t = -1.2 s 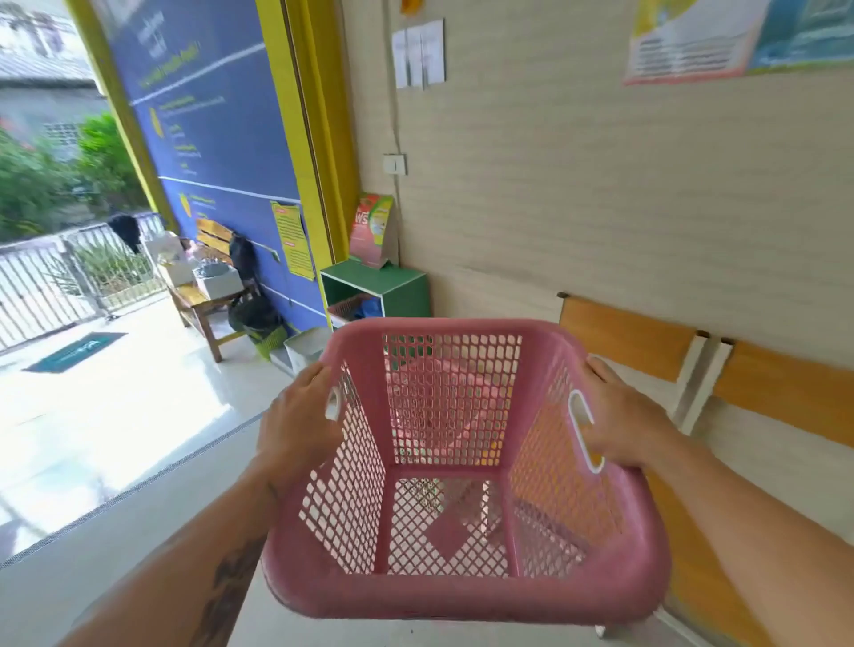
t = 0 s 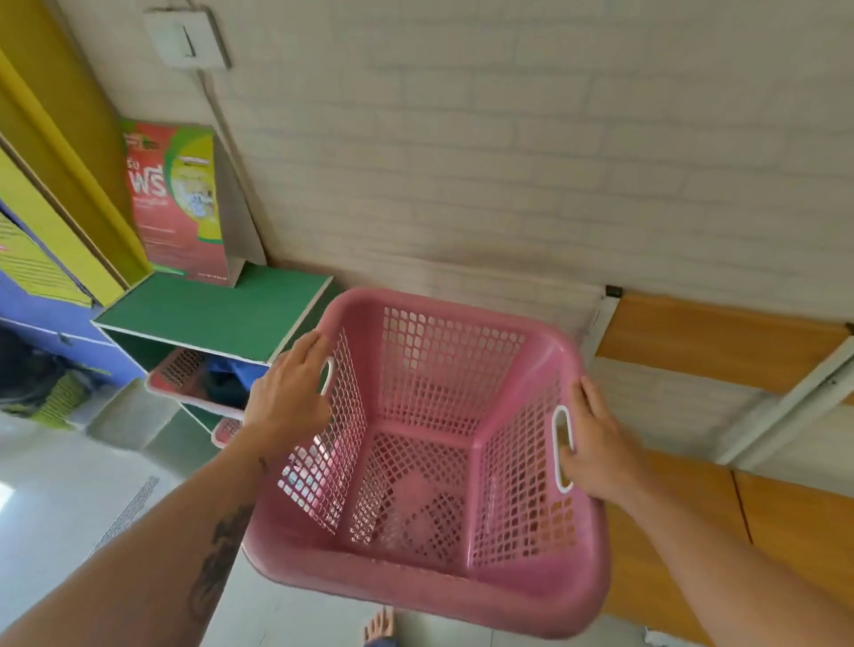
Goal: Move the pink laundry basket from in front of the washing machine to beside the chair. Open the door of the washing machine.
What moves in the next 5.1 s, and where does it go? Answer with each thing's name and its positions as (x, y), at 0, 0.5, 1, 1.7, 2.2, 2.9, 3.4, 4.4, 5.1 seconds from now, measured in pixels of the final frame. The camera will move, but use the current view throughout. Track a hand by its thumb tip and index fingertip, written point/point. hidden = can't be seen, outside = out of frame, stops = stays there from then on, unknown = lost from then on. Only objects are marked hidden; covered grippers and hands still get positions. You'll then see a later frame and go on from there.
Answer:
pink laundry basket: (430, 460) (402, 458) (406, 462) (475, 539) hidden hidden hidden hidden hidden
left hand: (325, 394)/(335, 338) (331, 456)/(346, 412) (350, 448)/(363, 434) (731, 561)/(754, 562) unknown
right hand: (566, 448)/(573, 374) (483, 501)/(502, 443) (483, 481)/(496, 446) outside unknown

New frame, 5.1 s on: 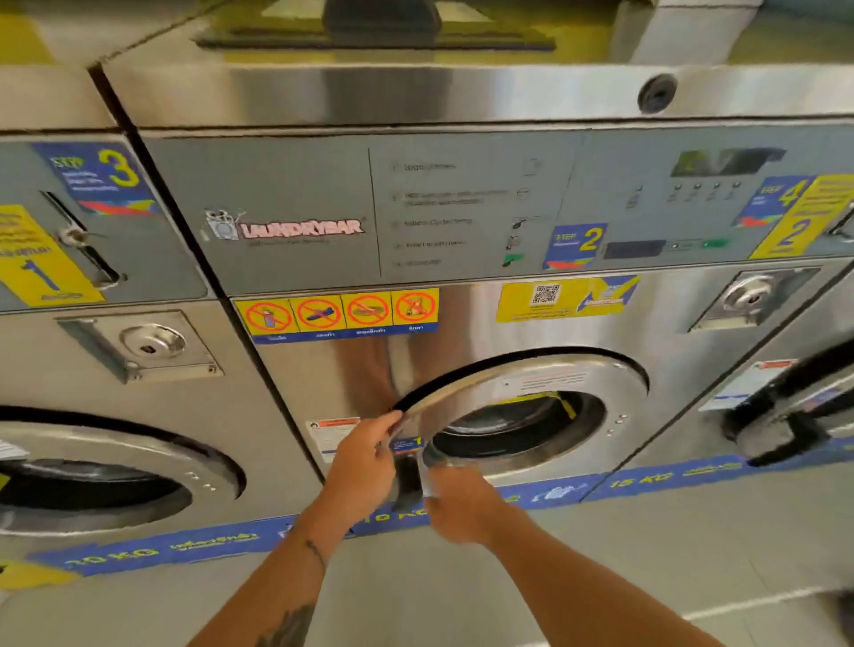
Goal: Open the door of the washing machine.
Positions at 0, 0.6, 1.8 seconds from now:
round steel washing machine door: (514, 422) (527, 427) (734, 549)
left hand: (381, 446)/(402, 413) (370, 470)/(407, 443) outside
right hand: (426, 496)/(432, 485) (404, 512)/(420, 484) outside

